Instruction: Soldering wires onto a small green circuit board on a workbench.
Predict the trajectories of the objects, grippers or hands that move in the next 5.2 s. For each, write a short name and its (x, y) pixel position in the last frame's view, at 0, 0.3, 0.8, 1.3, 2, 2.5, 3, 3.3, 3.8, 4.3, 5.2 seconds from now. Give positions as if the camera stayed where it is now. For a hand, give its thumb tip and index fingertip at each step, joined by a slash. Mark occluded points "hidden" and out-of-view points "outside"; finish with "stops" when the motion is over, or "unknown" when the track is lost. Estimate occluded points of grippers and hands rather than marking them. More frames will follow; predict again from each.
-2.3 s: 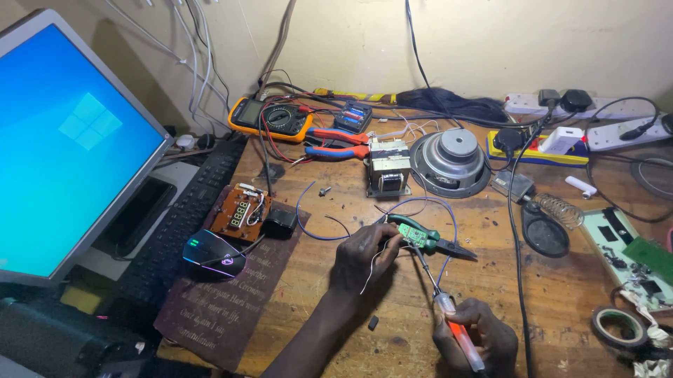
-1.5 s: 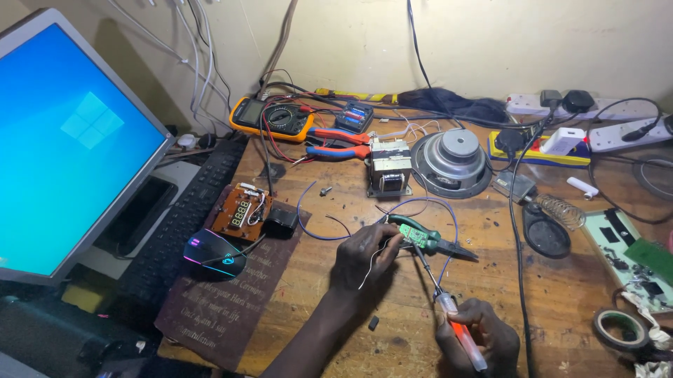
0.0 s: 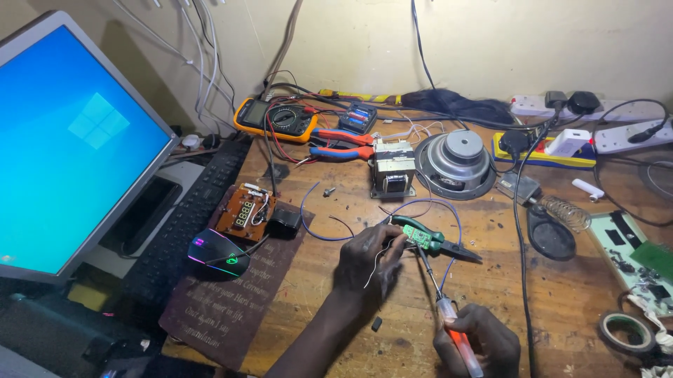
soldering iron with clear and orange handle: (449, 314) (448, 314) (449, 313) (451, 314) (452, 313) (457, 309) (459, 308) (460, 307) (462, 308) (465, 302) (469, 312)
right hand: (440, 324)/(450, 338) (438, 323)/(447, 335) (441, 325)/(449, 338) (449, 312)/(472, 359) (455, 324)/(462, 333) (458, 340)/(460, 315) (461, 319)/(464, 322) (463, 315)/(465, 328) (457, 317)/(467, 324) (458, 314)/(470, 314) (459, 320)/(469, 326)

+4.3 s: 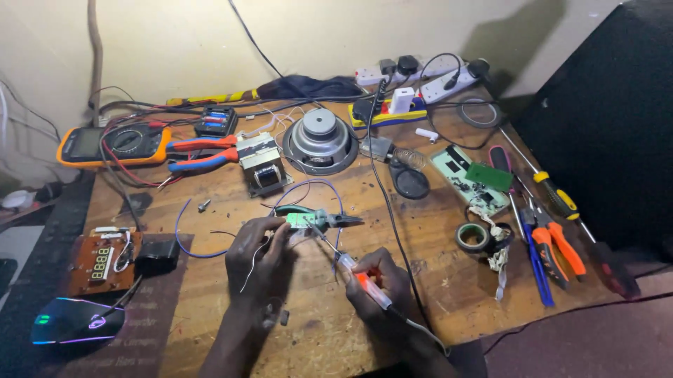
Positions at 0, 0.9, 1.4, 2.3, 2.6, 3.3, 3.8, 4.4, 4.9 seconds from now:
soldering iron with clear and orange handle: (352, 268) (356, 275) (356, 272) (346, 249) (341, 252) (366, 240) (362, 241) (364, 241) (375, 243)
silver solder wire: (253, 262) (256, 271) (261, 269) (274, 283) (273, 290) (274, 266) stops
left hand: (284, 226)/(286, 228) (279, 239)/(286, 233) (282, 234)/(284, 233) (311, 259)/(309, 257) (312, 265)/(313, 268) (242, 238)/(247, 210) (209, 156)/(206, 160) (202, 151)/(199, 145) (242, 171)/(241, 162)
right hand: (348, 281)/(359, 276) (349, 286)/(360, 287) (355, 285)/(362, 284) (327, 276)/(348, 259) (326, 277)/(342, 264) (357, 258)/(368, 249) (354, 261)/(362, 252) (356, 258)/(365, 252) (383, 258)/(388, 247)

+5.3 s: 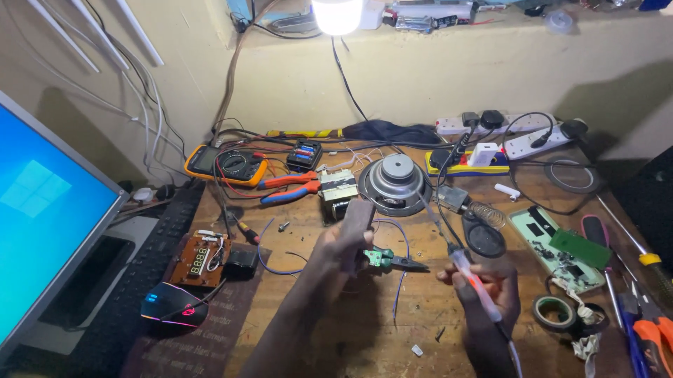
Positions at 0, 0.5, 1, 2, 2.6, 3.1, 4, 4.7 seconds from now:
soldering iron with clear and orange handle: (462, 262) (450, 213) (439, 214) (436, 219) (442, 214) (447, 216) (439, 219) (427, 230)
gray-brown sandpaper strip: (356, 223) (398, 161) stops
left hand: (373, 233)/(370, 231) (394, 171)/(396, 142) (394, 163)/(397, 149) (393, 167)/(396, 152) (392, 166)/(396, 151) (392, 175)/(395, 152) stops
right hand: (457, 279)/(473, 274) (440, 218)/(455, 212) (428, 226)/(437, 224) (424, 231)/(429, 230) (446, 213)/(452, 215) (454, 213)/(456, 220) (436, 214)/(446, 219) (419, 238)/(422, 235)

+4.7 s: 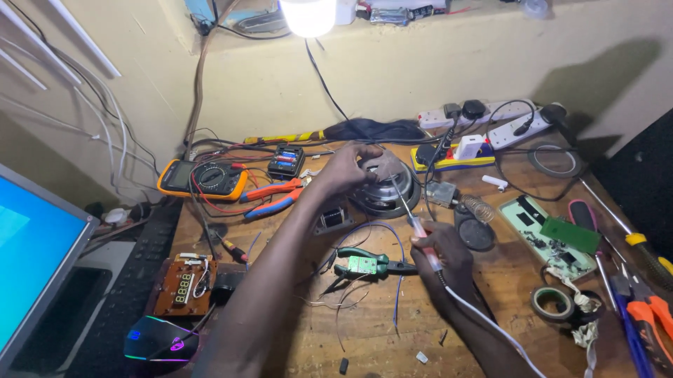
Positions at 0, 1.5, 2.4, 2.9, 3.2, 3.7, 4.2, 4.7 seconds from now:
soldering iron with clear and orange handle: (421, 233) (417, 230) (433, 218) (440, 216) (428, 223) (446, 217) (462, 228) (445, 269)
gray-brown sandpaper strip: (385, 166) (382, 164) (382, 162) (381, 164) (382, 164) (384, 165) (365, 180) (365, 180)
left hand: (378, 178)/(381, 153) (377, 180)/(380, 156) (376, 178)/(380, 154) (377, 176)/(380, 152) (378, 177)/(381, 153) (379, 177)/(381, 153) (347, 242)/(350, 215) (331, 293)/(338, 280)
right hand: (413, 242)/(416, 239) (412, 248)/(409, 248) (426, 222)/(438, 229) (451, 215)/(443, 220) (435, 222)/(437, 217) (456, 216)/(451, 217) (473, 228)/(473, 228) (447, 273)/(453, 269)

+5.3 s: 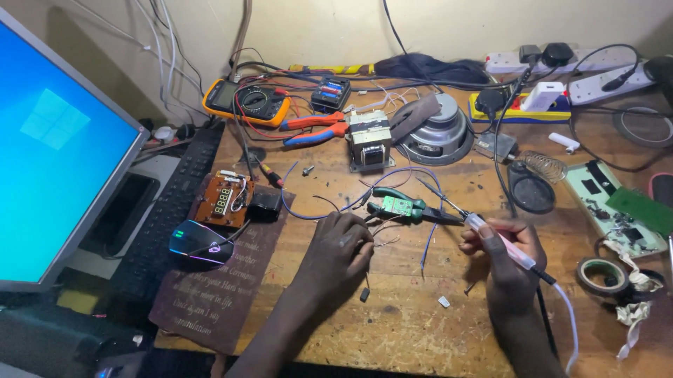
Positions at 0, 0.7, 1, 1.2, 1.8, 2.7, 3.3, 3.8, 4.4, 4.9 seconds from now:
soldering iron with clear and orange handle: (481, 226) (474, 257) (468, 253) (466, 253) (464, 254) (464, 254) (463, 254) (466, 254) (470, 254) (477, 254)
silver solder wire: (376, 244) (390, 216) (389, 214) (388, 215) (389, 217) (388, 216) (388, 216) (387, 218) (336, 238) hidden
left hand: (371, 246)/(368, 250) (381, 219)/(381, 219) (374, 217)/(376, 220) (377, 217)/(378, 218) (377, 219)/(377, 220) (376, 219)/(378, 219) (381, 218)/(380, 218) (376, 217)/(378, 217) (333, 248)/(341, 228) (317, 232)/(330, 225)
right hand: (486, 231)/(491, 228) (475, 257)/(485, 259) (470, 255)/(479, 258) (470, 255)/(477, 256) (467, 254)/(475, 258) (466, 254)/(474, 257) (464, 254)/(473, 258) (470, 256)/(479, 258) (474, 255)/(483, 258) (482, 253)/(488, 255)

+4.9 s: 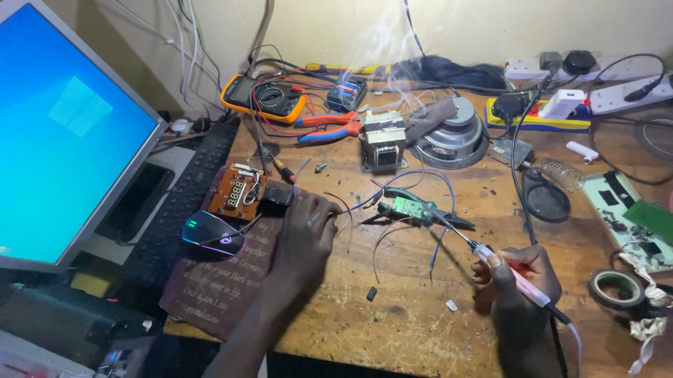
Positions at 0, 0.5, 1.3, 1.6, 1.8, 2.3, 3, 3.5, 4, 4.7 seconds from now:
soldering iron with clear and orange handle: (488, 256) (487, 254) (491, 253) (486, 256) (475, 257) (471, 258) stops
thin reddish wire: (375, 246) (375, 246) (375, 246) (401, 224) (401, 219) stops
left hand: (329, 226)/(342, 219) (354, 244)/(351, 247) (366, 217)/(368, 215) (399, 224)/(407, 218) (396, 234)/(402, 223) (397, 230)/(397, 220) (398, 231)/(397, 219) (398, 231)/(398, 220) (393, 225)/(391, 210) (393, 226)/(394, 210)
right hand: (494, 256)/(500, 258) (495, 255)/(501, 259) (498, 256)/(502, 258) (490, 257)/(498, 261) (481, 259)/(488, 262) (475, 260)/(482, 263) (470, 262)/(480, 264) (473, 261)/(481, 264) (473, 263)/(481, 263) (468, 261)/(478, 263)

